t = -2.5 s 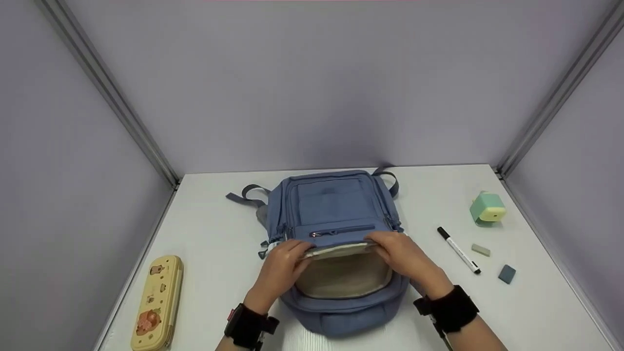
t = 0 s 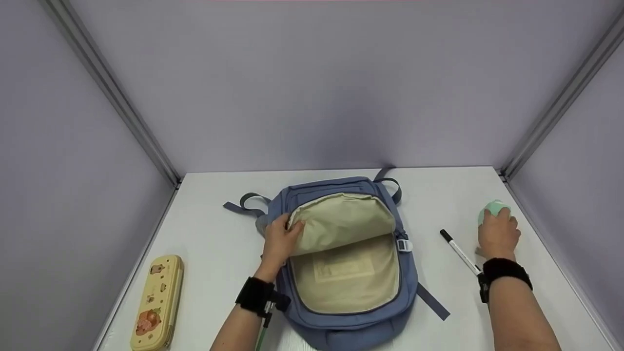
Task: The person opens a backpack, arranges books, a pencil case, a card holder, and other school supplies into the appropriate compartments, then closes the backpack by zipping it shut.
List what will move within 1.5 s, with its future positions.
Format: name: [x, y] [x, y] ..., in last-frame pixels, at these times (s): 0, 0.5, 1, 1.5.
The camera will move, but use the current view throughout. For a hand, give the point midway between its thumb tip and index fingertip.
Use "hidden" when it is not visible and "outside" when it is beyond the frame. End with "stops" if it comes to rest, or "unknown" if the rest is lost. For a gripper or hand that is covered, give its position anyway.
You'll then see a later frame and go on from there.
mint green pencil sharpener: [493, 212] [489, 217] [485, 225] [472, 208]
right hand: [487, 217] [491, 217] [487, 222] [479, 204]

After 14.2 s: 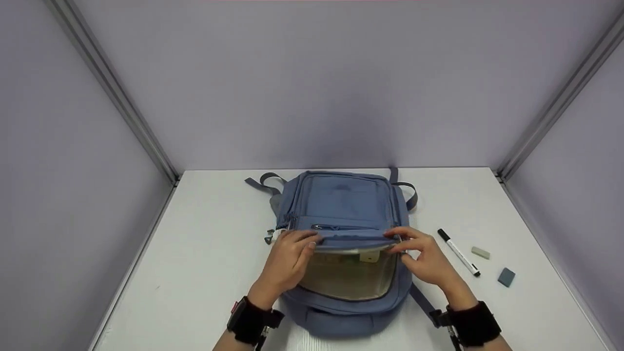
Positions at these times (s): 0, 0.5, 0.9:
left hand: [318, 241] [335, 264] [337, 271]
right hand: [395, 254] [391, 260] [374, 249]

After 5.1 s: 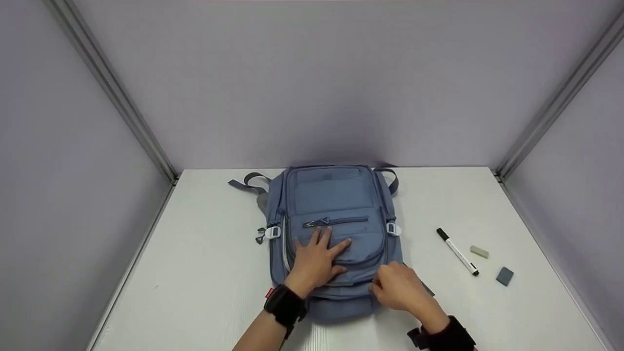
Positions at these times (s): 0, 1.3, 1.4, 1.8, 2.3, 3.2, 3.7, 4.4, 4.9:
left hand: [347, 254] [338, 289] [340, 291] [342, 289] [328, 290] [292, 277] [295, 287] [300, 285] [288, 281]
right hand: [376, 291] [349, 290] [348, 293] [356, 282] [359, 282] [359, 279] [343, 281] stops

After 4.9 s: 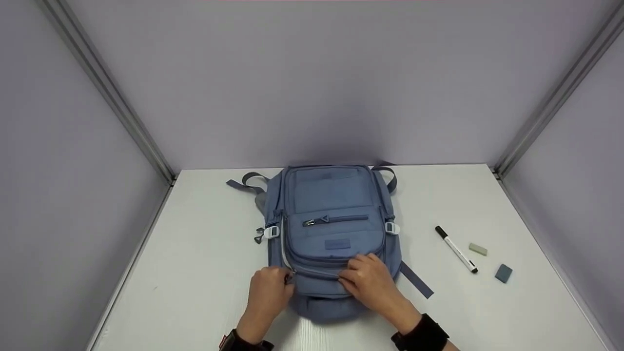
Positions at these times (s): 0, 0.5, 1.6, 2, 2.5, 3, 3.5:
left hand: [287, 281] [273, 270] [275, 239] [274, 229] [273, 223] [282, 216] [285, 222]
right hand: [339, 278] [340, 279] [344, 285] [344, 286] [344, 286] [346, 274] [345, 260]

